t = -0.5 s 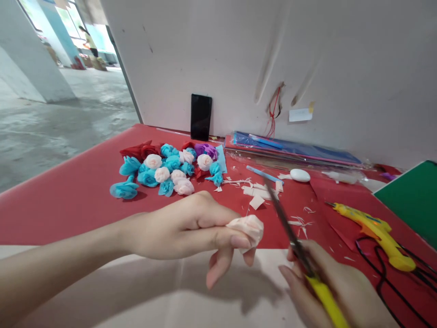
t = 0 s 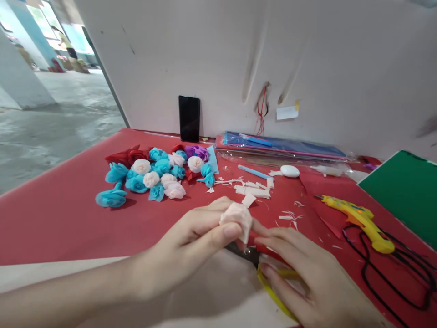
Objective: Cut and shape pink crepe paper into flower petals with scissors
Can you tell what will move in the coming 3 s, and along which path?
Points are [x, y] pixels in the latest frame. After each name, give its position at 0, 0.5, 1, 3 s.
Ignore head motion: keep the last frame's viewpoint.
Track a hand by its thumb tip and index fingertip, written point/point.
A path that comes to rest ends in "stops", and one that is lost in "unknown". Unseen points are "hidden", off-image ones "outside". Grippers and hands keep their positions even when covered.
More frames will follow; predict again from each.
scissors with red and yellow handles: [259, 259] [274, 264] stops
stack of pink crepe paper petals: [237, 220] [248, 241] [264, 239] [265, 266]
left hand: [243, 222]/[242, 262] [261, 254]/[274, 297] [252, 242]/[250, 248] [248, 253]/[267, 281]
right hand: [272, 265]/[257, 249] [250, 255]/[254, 296] [259, 254]/[254, 276] [250, 291]/[256, 320]

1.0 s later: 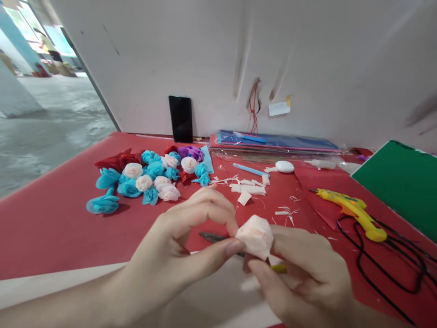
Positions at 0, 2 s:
stack of pink crepe paper petals: [255, 237] [258, 263]
left hand: [243, 240]/[241, 247] [239, 252]/[256, 279]
right hand: [251, 252]/[247, 275] [245, 290]/[251, 317]

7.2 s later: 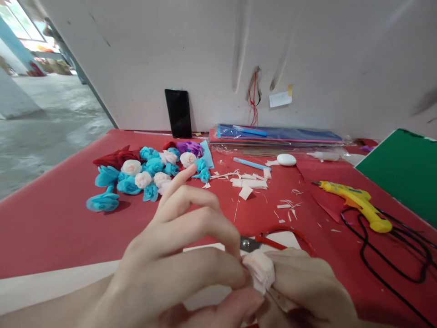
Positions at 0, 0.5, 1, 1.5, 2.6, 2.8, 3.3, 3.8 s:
stack of pink crepe paper petals: [259, 270] [255, 260] [253, 262] [257, 263] [257, 254] [257, 255] stops
left hand: [243, 261]/[243, 291] [225, 247]/[242, 282] [226, 289]/[234, 321] [213, 307]/[252, 312] unknown
right hand: [252, 281]/[274, 322] [253, 271]/[259, 309] [246, 272]/[266, 320] [254, 276]/[268, 314] [246, 264]/[260, 304] [251, 265]/[262, 308] [252, 265]/[261, 309] [256, 269]/[266, 311]

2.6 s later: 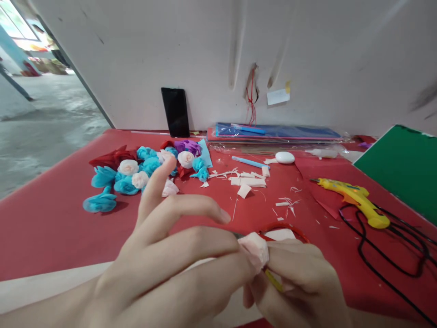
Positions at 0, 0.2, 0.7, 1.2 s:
right hand: [243, 262]/[258, 302] [249, 263]/[260, 305] [250, 263]/[259, 306] [254, 266]/[264, 308]

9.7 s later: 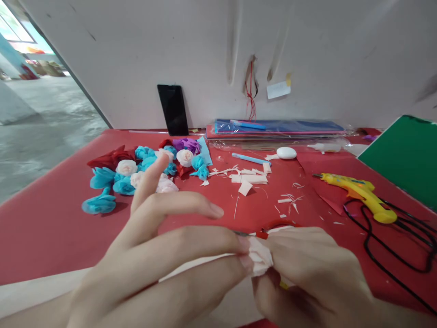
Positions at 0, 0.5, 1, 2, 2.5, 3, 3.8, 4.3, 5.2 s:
stack of pink crepe paper petals: [258, 256] [240, 263] [225, 213] [251, 192] [258, 171] [221, 185] stops
left hand: [216, 264]/[254, 274] [243, 265]/[251, 270] [230, 205]/[221, 214] [235, 229]/[216, 236] unknown
right hand: [261, 256]/[280, 293] [250, 268]/[271, 299] [238, 221]/[233, 241] [255, 191]/[252, 192] [256, 170]/[257, 176] [219, 179]/[223, 179] [220, 182]/[223, 183] [218, 180]/[223, 179] [251, 156]/[253, 154]

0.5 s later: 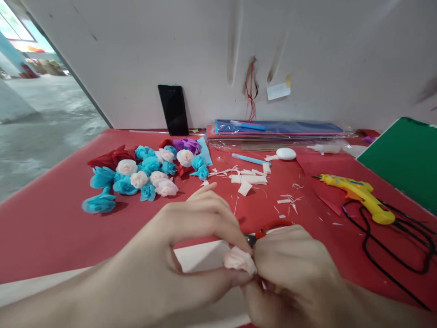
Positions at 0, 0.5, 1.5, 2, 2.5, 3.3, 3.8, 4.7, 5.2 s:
stack of pink crepe paper petals: [240, 262] [225, 213] [251, 192] [257, 171] [221, 185] stops
light blue pen-like stick: [249, 159] [249, 159] [249, 159] [249, 159] [249, 159] [249, 159] [249, 159] [249, 159] [236, 153]
left hand: [242, 264]/[250, 269] [230, 205]/[220, 214] [235, 228]/[216, 236] unknown
right hand: [249, 267]/[270, 298] [238, 220]/[233, 241] [255, 191]/[251, 192] [256, 170]/[257, 176] [219, 179]/[223, 179] [219, 183]/[222, 183] [218, 180]/[222, 179] [251, 157]/[252, 155] [242, 163]/[242, 159]

